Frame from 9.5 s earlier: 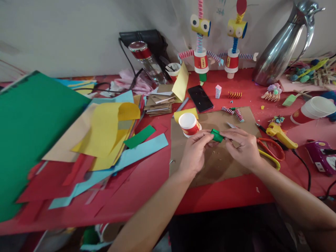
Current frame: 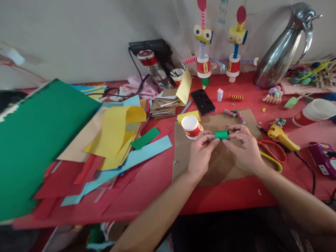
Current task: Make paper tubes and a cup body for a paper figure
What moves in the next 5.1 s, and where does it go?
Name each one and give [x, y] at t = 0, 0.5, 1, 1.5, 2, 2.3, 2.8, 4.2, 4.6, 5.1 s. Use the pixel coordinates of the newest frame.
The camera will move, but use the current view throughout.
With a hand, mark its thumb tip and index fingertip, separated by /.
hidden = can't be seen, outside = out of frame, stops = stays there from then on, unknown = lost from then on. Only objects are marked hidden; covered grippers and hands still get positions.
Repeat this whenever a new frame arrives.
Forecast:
red and white paper cup: [192, 127] [192, 127] [192, 127] [192, 126] [201, 125] [213, 131] [220, 130] [215, 130] [215, 130] [191, 122]
left hand: [220, 139]/[218, 140] [218, 139]/[216, 141] [219, 138]/[220, 140] [199, 128]/[190, 114] [206, 130]/[190, 108] [219, 141]/[204, 112] [220, 143]/[207, 113] [154, 113]/[172, 111] [159, 109]/[176, 110] [126, 118]/[140, 115]
right hand: [224, 140]/[223, 141] [224, 139]/[221, 144] [225, 139]/[226, 131] [221, 143]/[217, 134] [225, 143]/[220, 131] [233, 143]/[224, 129] [233, 142]/[226, 128] [246, 122]/[242, 103] [224, 129]/[225, 103] [192, 127]/[189, 104]

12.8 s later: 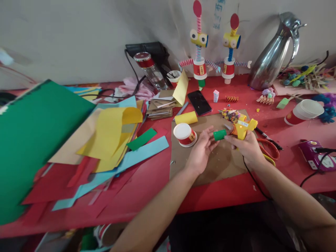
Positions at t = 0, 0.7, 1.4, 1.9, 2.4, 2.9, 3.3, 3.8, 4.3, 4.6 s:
small green paper tube: [220, 134] [212, 134] stops
yellow hot glue gun: [242, 126] [240, 125] [236, 130] [237, 130] [234, 133] [240, 127] [243, 128] [236, 133] stops
left hand: [210, 133]/[214, 129] [213, 133]/[214, 141] [208, 132]/[205, 143] [208, 131]/[204, 145] [210, 133]/[204, 147] [210, 132]/[208, 141] [210, 132]/[207, 141] [210, 132]/[210, 140] [210, 132]/[212, 137] [210, 132]/[206, 144]
right hand: [222, 136]/[228, 135] [232, 129]/[232, 140] [227, 135]/[239, 152] [226, 136]/[238, 150] [223, 142]/[235, 152] [236, 128]/[228, 139] [232, 134]/[232, 140] [223, 142]/[230, 146] stops

